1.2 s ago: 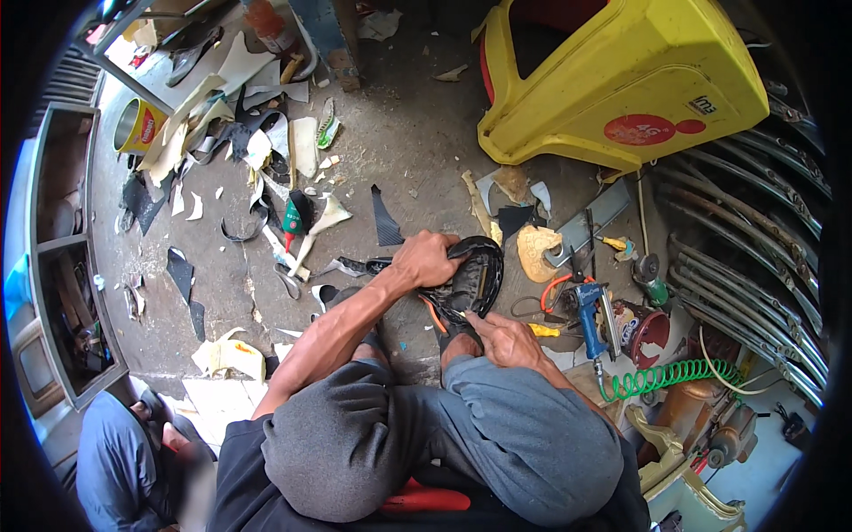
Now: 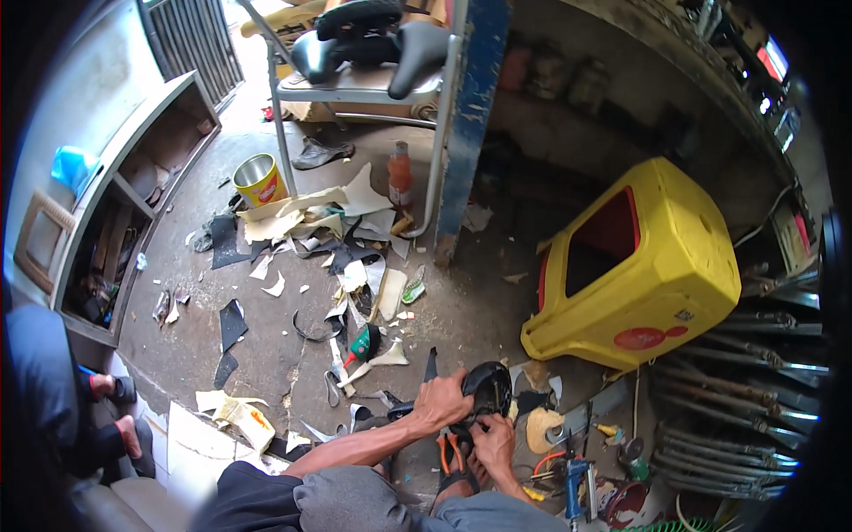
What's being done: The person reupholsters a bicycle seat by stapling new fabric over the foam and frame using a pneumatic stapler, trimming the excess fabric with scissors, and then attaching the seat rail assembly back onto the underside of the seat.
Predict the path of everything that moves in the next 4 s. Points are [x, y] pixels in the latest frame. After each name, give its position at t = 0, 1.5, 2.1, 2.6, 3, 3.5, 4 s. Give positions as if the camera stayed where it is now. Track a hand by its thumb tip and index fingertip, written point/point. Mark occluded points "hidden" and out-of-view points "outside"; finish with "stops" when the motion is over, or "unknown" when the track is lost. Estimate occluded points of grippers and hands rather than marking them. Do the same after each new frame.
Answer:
black bicycle seat: [485, 396] [425, 369] [455, 377] [463, 410] [441, 372] [462, 369] [456, 331]
left hand: [468, 391]/[462, 376] [430, 346]/[458, 344] [414, 337]/[440, 355] [434, 365]/[455, 391] [376, 333]/[408, 340] [389, 310]/[396, 314] [411, 321]/[443, 326]
right hand: [472, 426]/[475, 419] [474, 365]/[437, 363] [464, 345]/[477, 347] [462, 326]/[457, 334] [479, 340]/[490, 330] [519, 349]/[523, 341] [407, 401]/[417, 353]

